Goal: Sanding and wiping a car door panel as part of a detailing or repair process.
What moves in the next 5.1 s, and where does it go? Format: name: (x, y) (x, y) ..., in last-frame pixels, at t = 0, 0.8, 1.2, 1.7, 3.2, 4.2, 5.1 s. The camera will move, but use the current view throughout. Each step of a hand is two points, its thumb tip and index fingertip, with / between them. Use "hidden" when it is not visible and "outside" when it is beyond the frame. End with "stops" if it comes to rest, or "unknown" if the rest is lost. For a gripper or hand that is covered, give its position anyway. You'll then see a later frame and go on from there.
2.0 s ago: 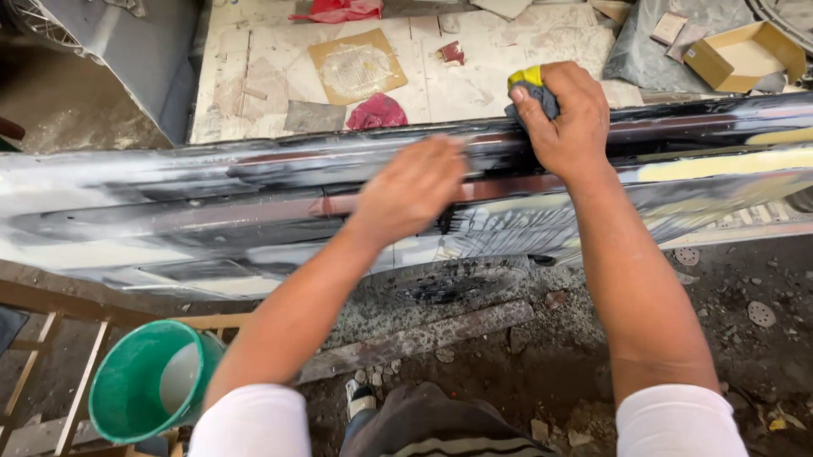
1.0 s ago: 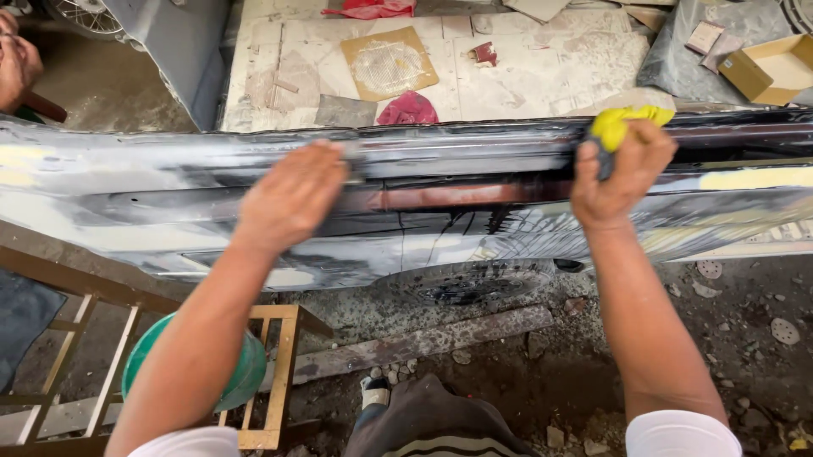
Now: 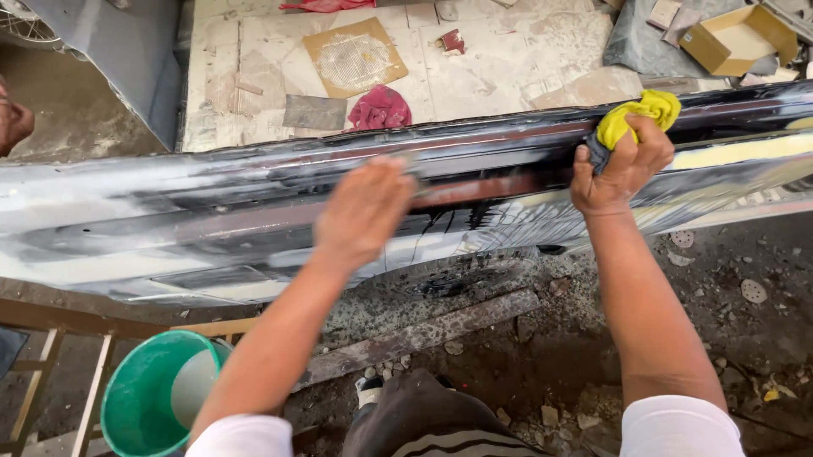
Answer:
yellow and grey cloth: (625, 123) (587, 108) (581, 102) (552, 114) (574, 107) (577, 106) (400, 143)
dark sandpaper-wrapped sanding block: (401, 175) (417, 160) (415, 160) (516, 157) (458, 168) (378, 176) (266, 174)
left hand: (399, 194)/(409, 173) (409, 188)/(417, 168) (401, 190)/(413, 165) (506, 184)/(505, 166) (432, 175)/(451, 171) (351, 182)/(370, 183) (277, 190)/(262, 179)
right hand: (584, 145)/(619, 124) (557, 118)/(579, 100) (556, 111)/(576, 99) (536, 118)/(555, 101) (555, 121)/(566, 100) (556, 112)/(569, 93) (387, 181)/(382, 169)

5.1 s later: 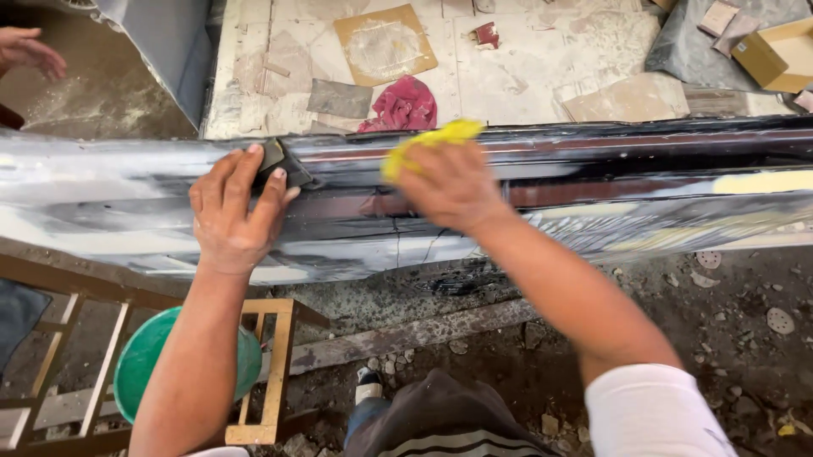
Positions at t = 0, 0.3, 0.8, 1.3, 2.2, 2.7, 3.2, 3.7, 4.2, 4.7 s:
yellow and grey cloth: (422, 146) (378, 153) (680, 151) (660, 122) (663, 125) (371, 144) (579, 177) (426, 267) (425, 275) (417, 267)
dark sandpaper-wrapped sanding block: (283, 168) (273, 169) (484, 172) (540, 169) (351, 177) (280, 176) (267, 180) (408, 227) (424, 237) (425, 245)
left hand: (293, 185)/(278, 173) (287, 190)/(273, 176) (466, 202)/(479, 172) (525, 198)/(539, 165) (350, 200)/(347, 174) (288, 200)/(277, 183) (278, 204)/(263, 189) (401, 252)/(400, 231) (414, 277)/(384, 212) (406, 257)/(414, 242)
right hand: (405, 184)/(401, 171) (374, 184)/(362, 176) (645, 150)/(680, 143) (632, 120)/(665, 105) (633, 137)/(661, 110) (356, 184)/(344, 175) (533, 192)/(543, 191) (419, 269)/(423, 206) (423, 251)/(436, 221) (412, 265)/(438, 230)

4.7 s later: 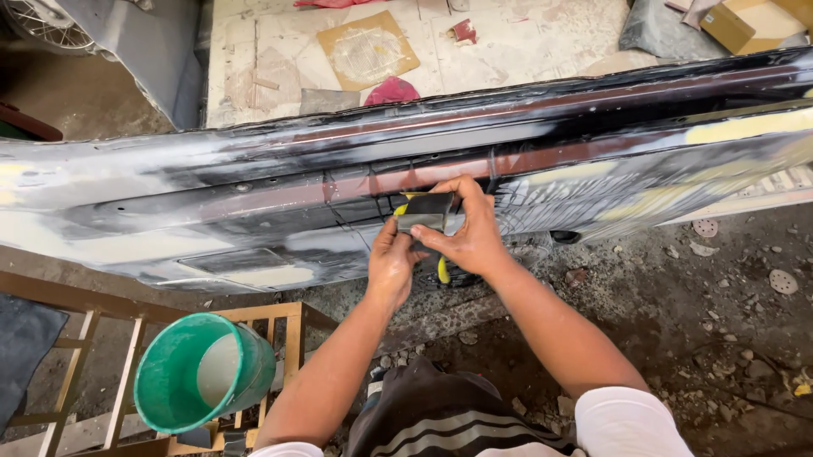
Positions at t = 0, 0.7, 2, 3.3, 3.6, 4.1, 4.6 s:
yellow and grey cloth: (422, 236) (377, 173) (321, 97) (319, 96) (322, 97) (334, 108) (310, 139)
dark sandpaper-wrapped sanding block: (427, 211) (477, 170) (487, 144) (386, 161) (518, 141) (509, 147) (501, 145)
left hand: (410, 231)/(416, 216) (374, 178)/(362, 155) (340, 92)/(320, 77) (332, 93)/(313, 73) (339, 95)/(316, 79) (360, 120)/(333, 96) (326, 154)/(326, 140)
right hand: (417, 231)/(438, 194) (462, 194)/(488, 153) (502, 151)/(488, 140) (422, 155)/(390, 146) (529, 141)/(514, 132) (522, 149)/(503, 140) (522, 141)/(501, 133)

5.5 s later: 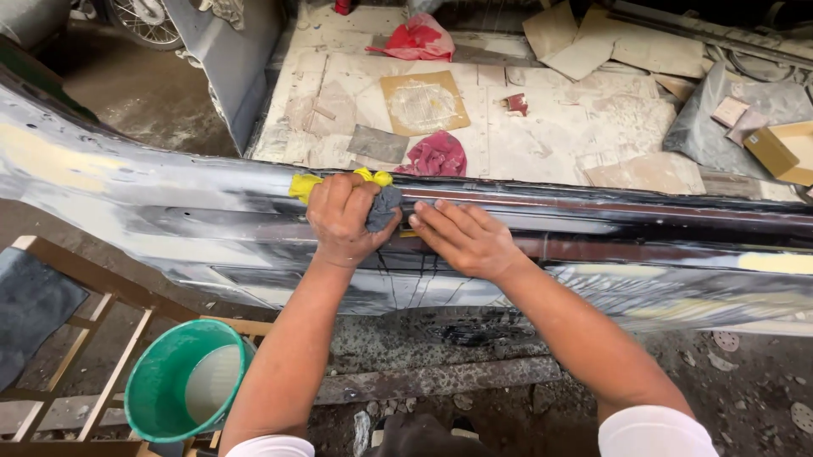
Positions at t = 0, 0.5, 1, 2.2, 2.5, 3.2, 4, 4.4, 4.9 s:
yellow and grey cloth: (366, 194) (368, 196) (378, 196) (388, 196) (288, 184) (325, 193) (416, 194) (465, 187) (465, 177)
dark sandpaper-wrapped sanding block: (414, 220) (440, 229) (532, 232) (500, 220) (453, 214) (565, 235) (480, 223) (625, 221) (524, 211)
left hand: (396, 204)/(376, 190) (399, 205)/(376, 190) (404, 201)/(386, 192) (416, 198)/(396, 191) (309, 189)/(284, 181) (355, 201)/(330, 189) (442, 196)/(420, 188) (488, 187)/(474, 179) (481, 182)/(473, 163)
right hand: (446, 230)/(420, 216) (471, 230)/(443, 218) (553, 236)/(541, 226) (513, 228)/(508, 213) (472, 227)/(460, 209) (579, 239)/(575, 231) (501, 235)/(484, 219) (625, 238)/(639, 219) (540, 227)/(526, 212)

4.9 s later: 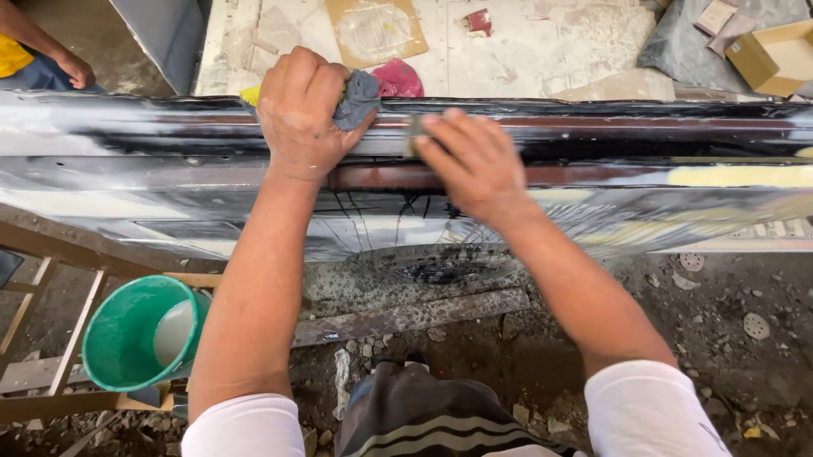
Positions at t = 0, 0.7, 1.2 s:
dark sandpaper-wrapped sanding block: (422, 137) (486, 153) (458, 179)
right hand: (444, 154)/(422, 137) (489, 161)/(485, 160) (466, 199)/(460, 180)

